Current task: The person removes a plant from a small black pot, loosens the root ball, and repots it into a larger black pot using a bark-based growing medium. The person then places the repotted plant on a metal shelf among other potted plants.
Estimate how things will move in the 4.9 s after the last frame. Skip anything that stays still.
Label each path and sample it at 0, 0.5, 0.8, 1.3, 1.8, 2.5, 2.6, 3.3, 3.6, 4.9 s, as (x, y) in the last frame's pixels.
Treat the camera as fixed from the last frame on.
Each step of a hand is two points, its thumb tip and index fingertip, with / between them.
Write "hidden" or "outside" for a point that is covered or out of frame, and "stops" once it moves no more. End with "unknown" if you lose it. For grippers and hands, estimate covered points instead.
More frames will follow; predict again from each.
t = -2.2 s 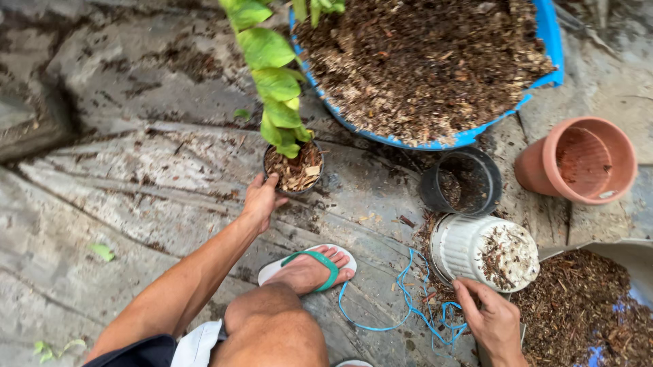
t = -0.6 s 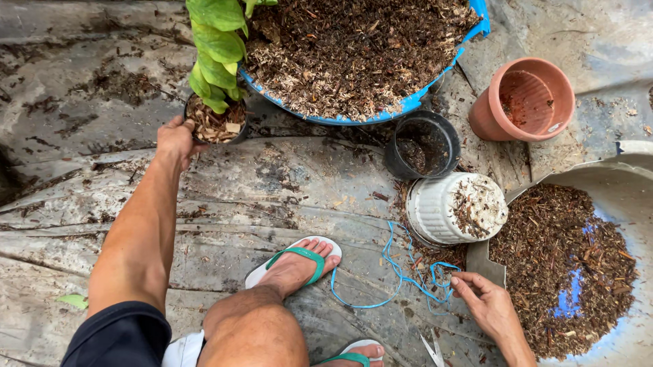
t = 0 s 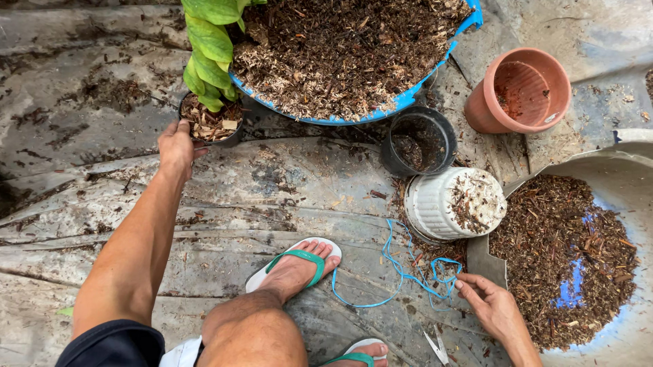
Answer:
small black plastic pot: (212, 118) (215, 118) (215, 118) (215, 118) (205, 129) (336, 181) (404, 192) (603, 276) (584, 291) (638, 291)
plant with overlapping leaves on a short pole: (210, 43) (226, 52) (226, 52) (226, 52) (181, 3) (488, 76) (622, 112) outside outside outside
left hand: (184, 122)/(181, 120) (243, 173)/(242, 180) (357, 236)/(343, 245) (192, 125)/(181, 133) (182, 135)/(188, 132) (293, 174)/(305, 169) (354, 176)/(368, 171) (610, 255)/(588, 234) (579, 273)/(548, 256) (624, 289)/(616, 247)
right hand: (460, 287)/(458, 279) (509, 293)/(504, 280) (568, 316)/(568, 310) (554, 345)/(548, 342) (494, 303)/(492, 294) (505, 291)/(510, 263) (527, 283)/(540, 240) outside outside outside

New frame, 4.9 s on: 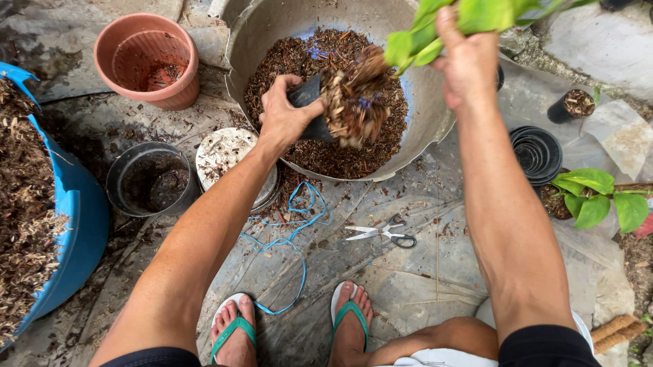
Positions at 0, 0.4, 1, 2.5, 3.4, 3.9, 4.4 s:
small black plastic pot: (314, 107) (306, 110) (293, 60) (305, 35) stops
plant with overlapping leaves on a short pole: (464, 18) (486, 24) (517, 35) (503, 30) (416, 32) (365, 32) (343, 16)
left hand: (323, 105)/(296, 85) (315, 115)/(290, 86) (325, 100)/(331, 69) (278, 98)/(277, 84) (380, 99)/(377, 87) (359, 74)/(370, 55) (346, 45)/(360, 28)
right hand: (447, 12)/(452, 3) (492, 1)/(491, 3) (548, 4)/(552, 20) (470, 45)/(473, 39) (406, 15)/(411, 21) (409, 39)/(412, 1) (357, 96)/(360, 80)

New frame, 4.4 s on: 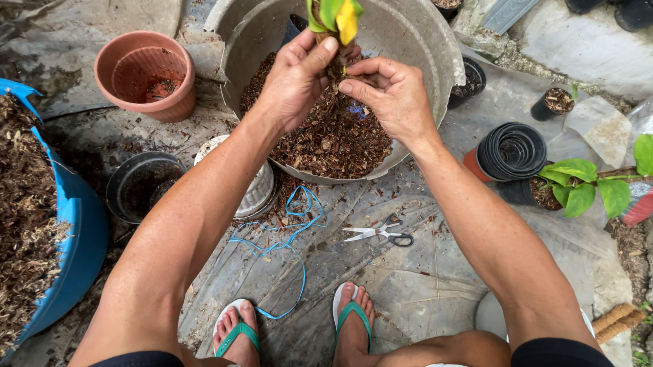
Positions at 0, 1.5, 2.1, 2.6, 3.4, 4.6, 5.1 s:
plant with overlapping leaves on a short pole: (331, 16) (327, 20) (322, 21) (322, 23) (333, 25) (344, 24) (332, 14)
left hand: (334, 40)/(347, 25) (332, 49)/(337, 33) (328, 44)/(330, 29) (330, 44)/(334, 30) (346, 46)/(349, 42) (350, 55)/(354, 47) (341, 55)/(348, 39)
right hand: (347, 88)/(349, 75) (340, 95)/(346, 70) (366, 83)/(365, 70) (360, 90)/(368, 56) (384, 67)/(376, 53) (358, 84)/(363, 60) (350, 95)/(358, 81)

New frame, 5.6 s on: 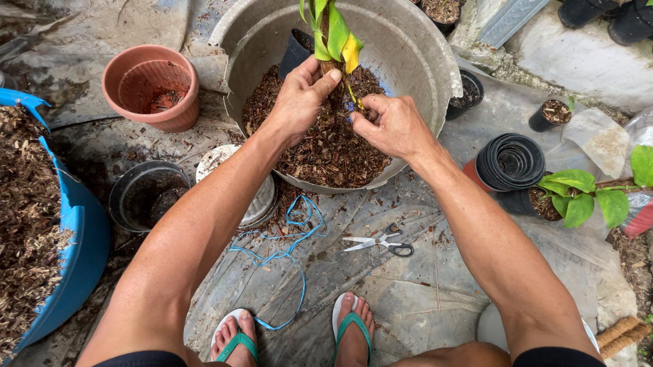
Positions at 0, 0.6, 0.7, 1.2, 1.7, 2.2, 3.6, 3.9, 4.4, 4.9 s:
plant with overlapping leaves on a short pole: (332, 31) (318, 30) (320, 32) (320, 27) (323, 32) (296, 15) (365, 29) (344, 25) (9, 41) outside
left hand: (340, 73)/(346, 57) (328, 72)/(331, 58) (331, 73)/(335, 59) (333, 71)/(336, 61) (335, 81)/(337, 71) (318, 89)/(287, 72) (284, 139)/(264, 115) (277, 138)/(258, 117) (88, 147)/(38, 142) outside
right hand: (356, 117)/(366, 118) (354, 101)/(355, 82) (338, 115)/(348, 87) (353, 109)/(351, 105) (370, 99)/(375, 114) (373, 99)/(379, 107) (391, 24)/(383, 12) (373, 26)/(371, 8) (330, 70)/(328, 63) (302, 103)/(298, 101)

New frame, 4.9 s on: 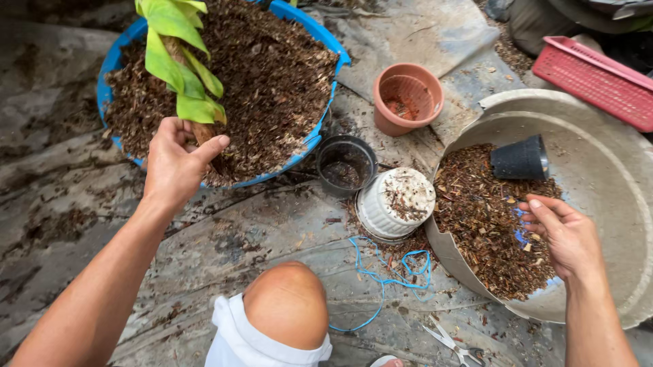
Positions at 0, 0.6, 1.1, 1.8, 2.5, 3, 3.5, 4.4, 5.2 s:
plant with overlapping leaves on a short pole: (182, 59) (62, 105) (126, 55) (179, 77) (192, 80) (196, 81) (196, 81) (196, 81) hidden
left hand: (224, 140)/(198, 132) (113, 191)/(88, 172) (142, 117)/(111, 102) (160, 165)/(137, 155) (169, 185)/(133, 169) (169, 196)/(121, 167) (211, 193)/(185, 161) (550, 361)/(553, 320) (523, 146)/(526, 173)
right hand: (535, 206)/(529, 199) (514, 211)/(508, 206) (504, 218)/(503, 213) (482, 220)/(482, 215) (488, 229)/(488, 218) (538, 213)/(542, 218) (531, 216)/(537, 225) (517, 221)/(518, 203) (496, 231)/(513, 199)

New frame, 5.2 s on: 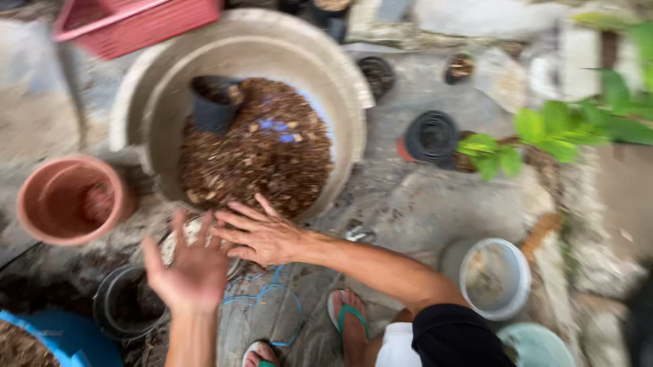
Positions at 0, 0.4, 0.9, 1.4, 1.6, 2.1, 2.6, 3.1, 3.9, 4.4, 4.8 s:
potted plant tied to a tall coir pole with blue string: (531, 143) (531, 143) (531, 143) (531, 143) (531, 143) (531, 143) (471, 137) (598, 99) hidden hidden hidden
left hand: (144, 236)/(190, 205) outside/(155, 359) outside (489, 326)/(426, 282) (505, 284)/(465, 250) (487, 196)/(464, 177) (409, 168)/(387, 159) (466, 156)/(442, 147) outside unknown
right hand: (236, 251)/(211, 225) (515, 306)/(495, 322) outside outside (616, 300)/(593, 296) (489, 188)/(484, 183) (473, 170)/(472, 164) (563, 177)/(565, 164) outside unknown

